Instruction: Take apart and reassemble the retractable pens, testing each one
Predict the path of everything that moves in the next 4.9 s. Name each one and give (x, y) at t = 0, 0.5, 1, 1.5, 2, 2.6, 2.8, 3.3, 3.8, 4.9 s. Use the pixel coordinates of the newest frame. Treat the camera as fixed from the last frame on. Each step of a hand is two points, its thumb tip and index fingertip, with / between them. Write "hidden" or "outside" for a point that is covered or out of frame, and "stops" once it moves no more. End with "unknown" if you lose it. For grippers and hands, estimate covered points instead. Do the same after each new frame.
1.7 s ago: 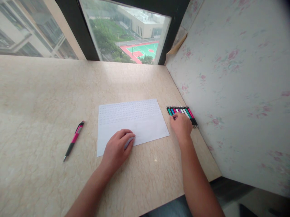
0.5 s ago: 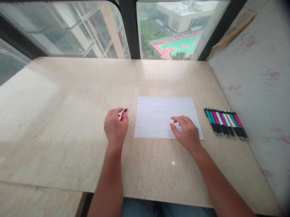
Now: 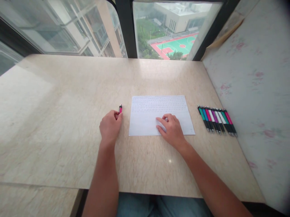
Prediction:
pink retractable pen barrel: (121, 110) (140, 116) (147, 117) (148, 118) (147, 119) (146, 118) (146, 118) (146, 118) (143, 118) (142, 118)
silver pen tip cone: hidden (156, 131) hidden hidden hidden (166, 120) (166, 120) (167, 120) (165, 118) (154, 108)
black rubber grip sleeve: hidden (150, 126) (161, 121) (162, 120) (160, 120) (160, 119) (160, 120) (161, 119) (157, 119) (157, 119)
left hand: (122, 114)/(120, 116) (141, 116)/(140, 116) (149, 117)/(148, 117) (154, 120)/(153, 117) (153, 120)/(152, 119) (152, 119)/(152, 118) (153, 119)/(152, 117) (152, 119)/(152, 118) (149, 119)/(150, 118) (149, 118)/(149, 117)
right hand: (158, 126)/(157, 119) (165, 122)/(158, 125) (167, 120)/(167, 129) (167, 119)/(166, 127) (165, 122)/(165, 125) (165, 123)/(165, 119) (166, 121)/(165, 125) (167, 121)/(166, 118) (166, 117)/(165, 116) (164, 112)/(161, 119)

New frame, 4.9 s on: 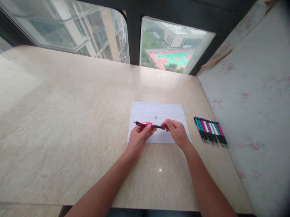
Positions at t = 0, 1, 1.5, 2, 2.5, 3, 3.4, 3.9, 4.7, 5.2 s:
black rubber grip sleeve: (159, 127) (160, 117) stops
black inner pen tube: hidden (156, 124) (159, 126) (159, 127) (159, 127) (161, 126) (160, 126) (160, 126) (169, 124) (174, 117)
left hand: (152, 125)/(151, 124) (149, 123)/(148, 123) (151, 125)/(150, 124) (151, 124)/(151, 124) (152, 125)/(151, 124) (151, 124)/(151, 123) (151, 124)/(150, 123) (152, 125)/(152, 124) (147, 122)/(147, 122) (142, 122)/(144, 121)
right hand: (166, 120)/(161, 127) (160, 119)/(158, 117) (165, 122)/(160, 129) (161, 126)/(161, 133) (163, 126)/(160, 133) (165, 125)/(163, 133) (164, 125)/(162, 132) (163, 126)/(162, 132) (173, 124)/(172, 124) (179, 118)/(175, 116)

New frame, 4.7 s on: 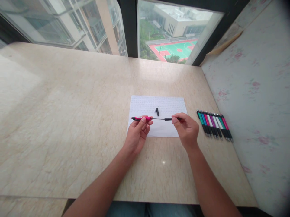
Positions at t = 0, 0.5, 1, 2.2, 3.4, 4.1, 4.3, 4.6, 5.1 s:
black inner pen tube: (169, 119) (174, 111) (162, 111) stops
thin ink refill: (159, 119) (155, 116) (159, 120) (158, 121) (156, 122) (164, 112) stops
left hand: (146, 118)/(147, 117) (141, 117)/(143, 116) (146, 118)/(148, 118) (148, 118)/(147, 117) (147, 117)/(145, 117) (143, 115)/(142, 116) (143, 116)/(143, 116) (147, 118)/(147, 118) (152, 122)/(151, 120)
right hand: (173, 119)/(172, 119) (180, 113)/(176, 111) (163, 117)/(162, 110) (162, 122)/(161, 123) (159, 123)/(157, 126) (168, 117)/(168, 120) (168, 117)/(168, 119) (160, 120)/(156, 122) (158, 121)/(154, 122)

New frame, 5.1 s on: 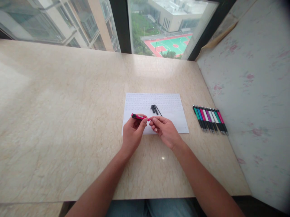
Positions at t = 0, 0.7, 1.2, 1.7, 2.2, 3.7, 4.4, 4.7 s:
pink retractable pen barrel: (140, 118) (143, 119) (143, 118) (145, 117) (163, 110) stops
left hand: (147, 119)/(146, 118) (149, 119)/(149, 119) (149, 119)/(149, 119) (150, 122)/(149, 113) (152, 123)/(151, 118) (151, 124)/(149, 133) stops
right hand: (153, 118)/(150, 120) (165, 113)/(162, 111) (158, 117)/(154, 115) (151, 126)/(146, 120) (162, 115)/(161, 112) (152, 123)/(156, 133) (151, 123)/(155, 133) (158, 119)/(161, 128)

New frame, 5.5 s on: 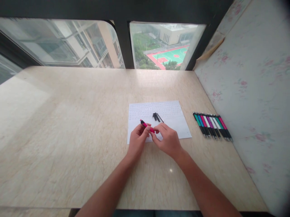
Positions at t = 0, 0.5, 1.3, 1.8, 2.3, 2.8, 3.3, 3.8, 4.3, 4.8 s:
pink retractable pen barrel: (148, 127) (147, 128) (149, 128) (147, 127) (146, 126) (146, 126) (142, 124) (139, 123) (133, 122) (141, 124)
thin ink refill: (160, 118) (160, 118) (160, 118) (160, 118) (160, 118) (160, 118) (161, 119) (161, 115) (156, 123) (154, 126)
left hand: (150, 127)/(151, 126) (149, 125)/(151, 126) (150, 126)/(152, 126) (148, 125)/(149, 125) (147, 125)/(147, 124) (148, 126)/(148, 124) (141, 123)/(141, 123) (139, 122)/(140, 122) (135, 121)/(134, 121) (143, 124)/(142, 122)
right hand: (154, 133)/(153, 133) (167, 122)/(162, 119) (168, 122)/(166, 122) (166, 122)/(165, 122) (155, 131)/(155, 131) (156, 130)/(155, 131) (165, 124)/(166, 124) (166, 121)/(166, 123) (163, 126)/(162, 126) (159, 128)/(158, 128)

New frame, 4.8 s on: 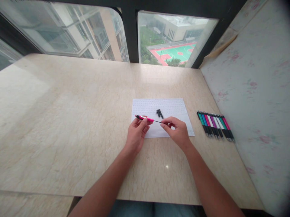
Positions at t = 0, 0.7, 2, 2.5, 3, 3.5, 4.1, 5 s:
pink retractable pen barrel: (145, 119) (145, 118) (144, 118) (141, 118) (145, 119) (143, 118) (145, 119) (137, 116)
thin ink refill: (158, 122) (158, 122) (157, 121) (156, 120) (158, 122) (157, 120) (158, 122) (151, 117)
left hand: (147, 119)/(146, 117) (147, 119)/(147, 119) (146, 118)/(145, 119) (145, 117)/(143, 118) (148, 119)/(147, 118) (147, 118)/(146, 118) (148, 119)/(147, 119) (140, 115)/(139, 116)
right hand: (162, 124)/(161, 124) (170, 119)/(167, 114) (169, 120)/(165, 117) (166, 122)/(163, 122) (165, 124)/(161, 123) (168, 119)/(163, 114) (165, 119)/(164, 118) (169, 118)/(168, 117)

